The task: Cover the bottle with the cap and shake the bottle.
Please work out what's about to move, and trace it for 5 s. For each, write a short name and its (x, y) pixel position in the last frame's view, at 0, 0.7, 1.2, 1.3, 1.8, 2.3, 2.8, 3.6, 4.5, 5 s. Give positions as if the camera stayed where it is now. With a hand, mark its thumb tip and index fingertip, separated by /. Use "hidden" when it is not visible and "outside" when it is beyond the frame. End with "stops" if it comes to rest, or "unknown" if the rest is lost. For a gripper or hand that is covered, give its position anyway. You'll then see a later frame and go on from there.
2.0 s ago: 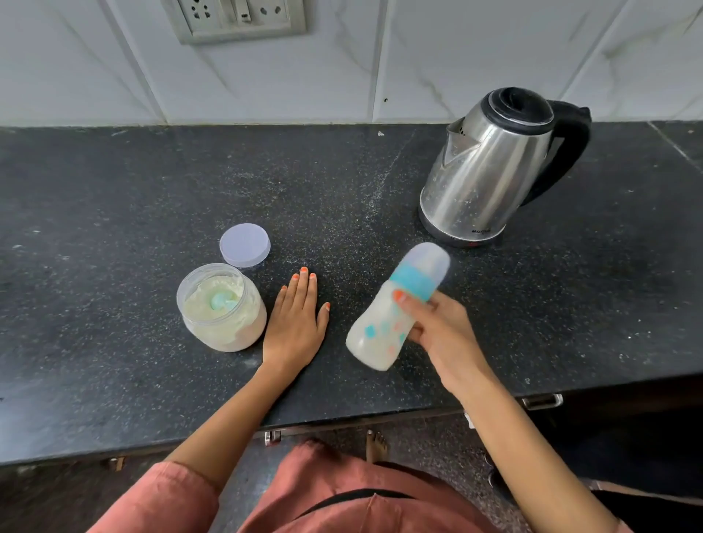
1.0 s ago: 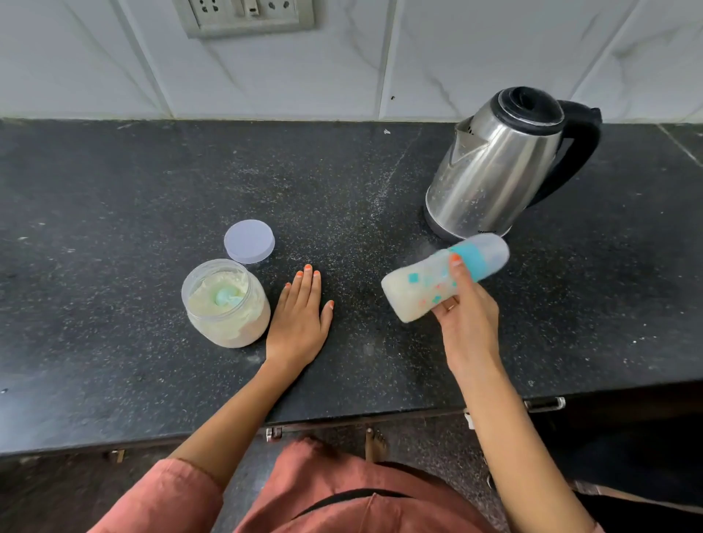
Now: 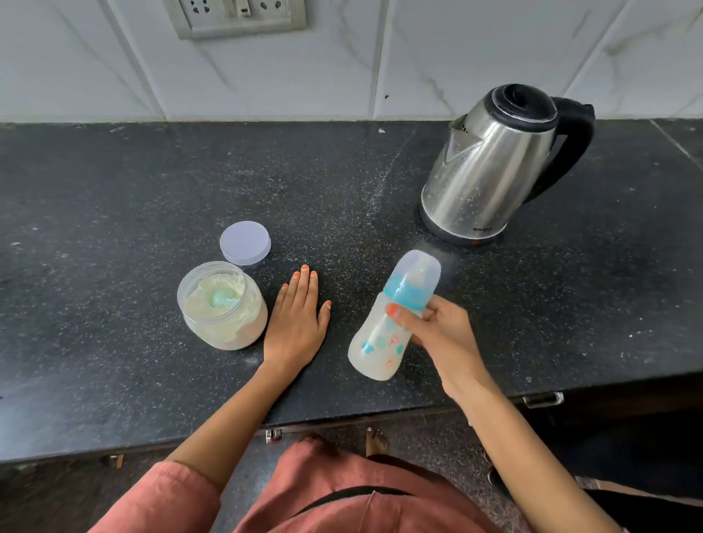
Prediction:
baby bottle with blue collar and clear cap: (393, 315) (416, 292) (425, 287) (436, 277) (422, 284) (400, 301) (439, 280) (453, 268) (397, 314) (443, 271)
right hand: (388, 310)/(391, 296) (446, 268)/(413, 261) (438, 263)/(419, 258) (428, 276)/(427, 248) (429, 280)/(408, 267) (392, 301)/(377, 286) (440, 267)/(430, 263) (453, 255)/(445, 251) (395, 317)/(390, 298) (436, 264)/(435, 253)

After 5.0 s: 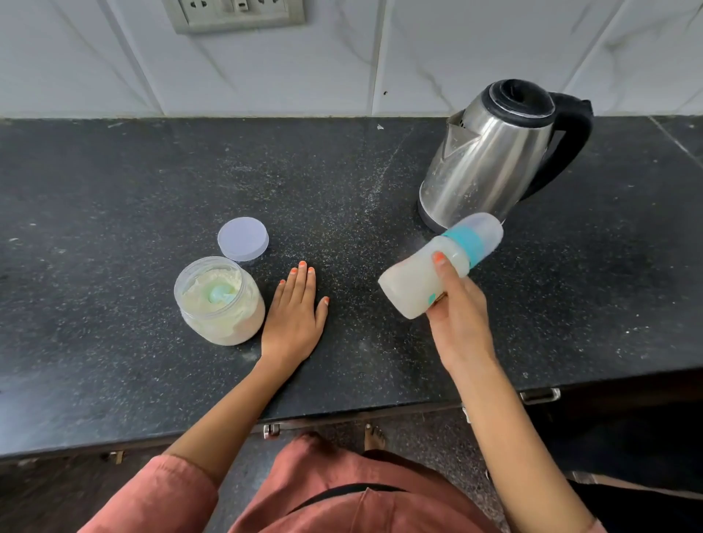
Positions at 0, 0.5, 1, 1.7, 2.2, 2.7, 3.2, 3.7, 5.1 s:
baby bottle with blue collar and clear cap: (439, 266) (399, 303) (417, 280) (408, 288) (453, 258) (393, 311) (424, 281) (425, 278) (441, 267)
right hand: (433, 259)/(432, 249) (396, 298)/(391, 287) (416, 273)/(410, 264) (393, 292)/(401, 270) (429, 261)/(449, 243) (376, 323)/(384, 299) (409, 284)/(415, 266) (413, 273)/(417, 264) (426, 260)/(431, 247)

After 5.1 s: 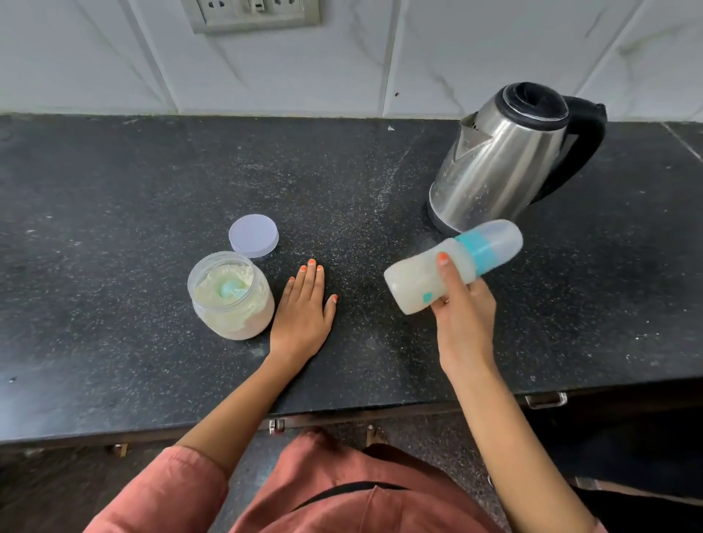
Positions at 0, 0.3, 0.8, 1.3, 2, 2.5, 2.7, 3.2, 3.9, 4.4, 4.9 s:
baby bottle with blue collar and clear cap: (451, 267) (450, 265) (440, 269) (393, 305) (412, 287) (397, 315) (453, 274) (397, 310) (416, 287) (441, 286) (484, 252)
right hand: (437, 260)/(442, 247) (445, 254)/(445, 244) (431, 260)/(434, 250) (384, 306)/(389, 289) (401, 285)/(405, 268) (389, 317)/(392, 297) (443, 264)/(446, 253) (386, 313)/(391, 294) (438, 260)/(411, 267) (462, 256)/(419, 253) (485, 244)/(478, 233)

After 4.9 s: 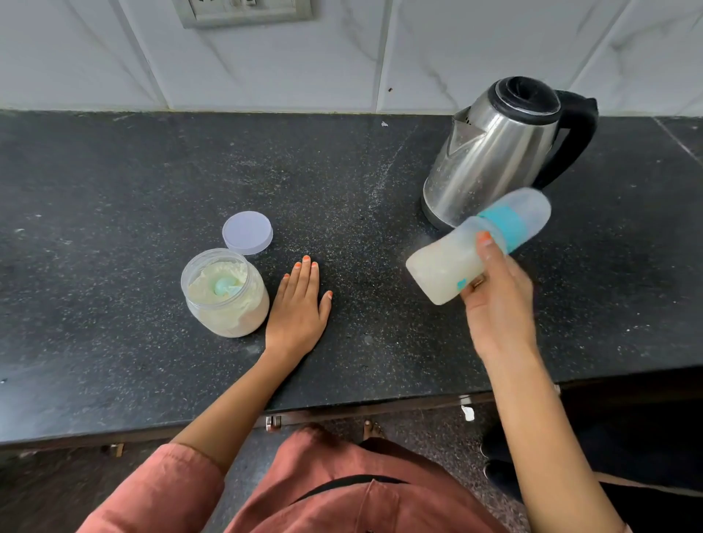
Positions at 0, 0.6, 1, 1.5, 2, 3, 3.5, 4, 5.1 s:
baby bottle with blue collar and clear cap: (477, 246) (396, 320) (403, 295) (448, 263) (392, 301) (424, 277) (396, 301) (441, 260) (374, 194)
right hand: (478, 238)/(471, 227) (387, 326)/(390, 301) (397, 298)/(397, 277) (436, 260)/(439, 248) (380, 313)/(387, 283) (414, 277)/(420, 260) (391, 303)/(392, 283) (430, 258)/(438, 241) (353, 200)/(384, 182)

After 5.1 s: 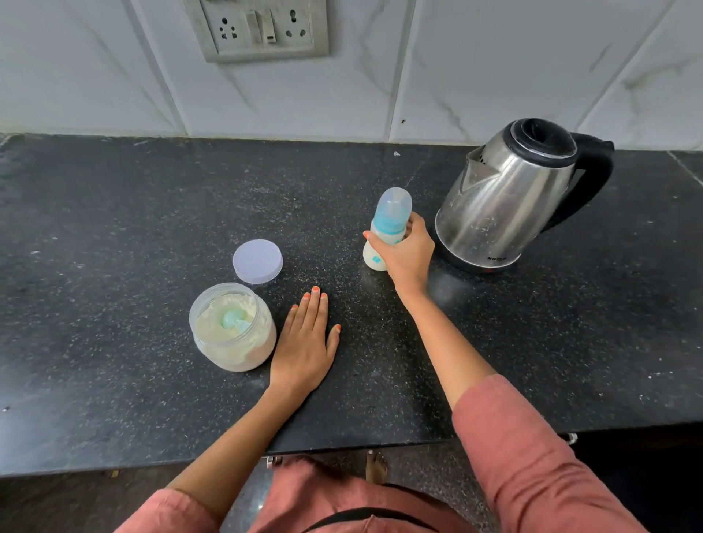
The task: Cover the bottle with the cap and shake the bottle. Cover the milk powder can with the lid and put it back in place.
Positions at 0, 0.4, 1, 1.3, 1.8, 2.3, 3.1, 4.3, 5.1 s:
clear milk powder jar: (234, 327) (234, 327) (234, 327) (234, 327) (234, 327) (246, 325) (249, 326) (251, 335) (248, 336)
round lavender lid: (257, 260) (257, 260) (257, 260) (257, 260) (257, 260) (256, 259) (235, 258) (225, 315) (224, 314)
left hand: (335, 321)/(321, 287) (336, 322)/(322, 288) (335, 322)/(321, 288) (334, 321)/(321, 287) (291, 307)/(284, 265) (247, 351)/(192, 277) (254, 348)/(222, 289) stops
right hand: (364, 233)/(396, 216) (357, 231)/(390, 213) (368, 255)/(397, 234) (382, 279)/(393, 266) (320, 270)/(322, 260) (239, 282)/(253, 238) (219, 287)/(212, 240) (237, 336)/(177, 318) (221, 341)/(189, 297)

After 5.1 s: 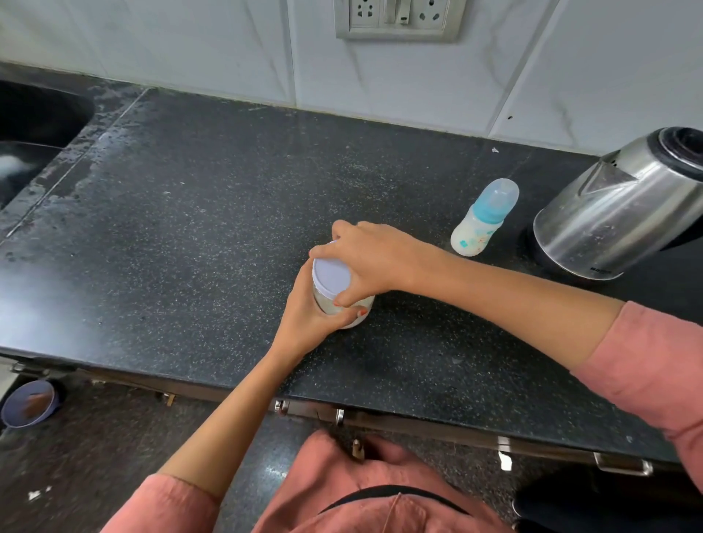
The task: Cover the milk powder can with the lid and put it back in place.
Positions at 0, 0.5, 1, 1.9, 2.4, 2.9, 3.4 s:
clear milk powder jar: (342, 299) (340, 300) (341, 300) (340, 288) (367, 222) (375, 213) (374, 208)
round lavender lid: (336, 273) (338, 275) (330, 273) (343, 265) (373, 190) (382, 182) (381, 176)
left hand: (364, 308)/(334, 252) (365, 307)/(335, 254) (366, 307)/(336, 253) (349, 318)/(331, 254) (370, 236)/(362, 184) (377, 223)/(369, 175) (386, 216)/(362, 164)
right hand: (338, 295)/(312, 251) (356, 304)/(306, 271) (329, 291)/(325, 253) (335, 319)/(351, 250) (371, 238)/(387, 185) (378, 225)/(396, 177) (395, 213)/(401, 189)

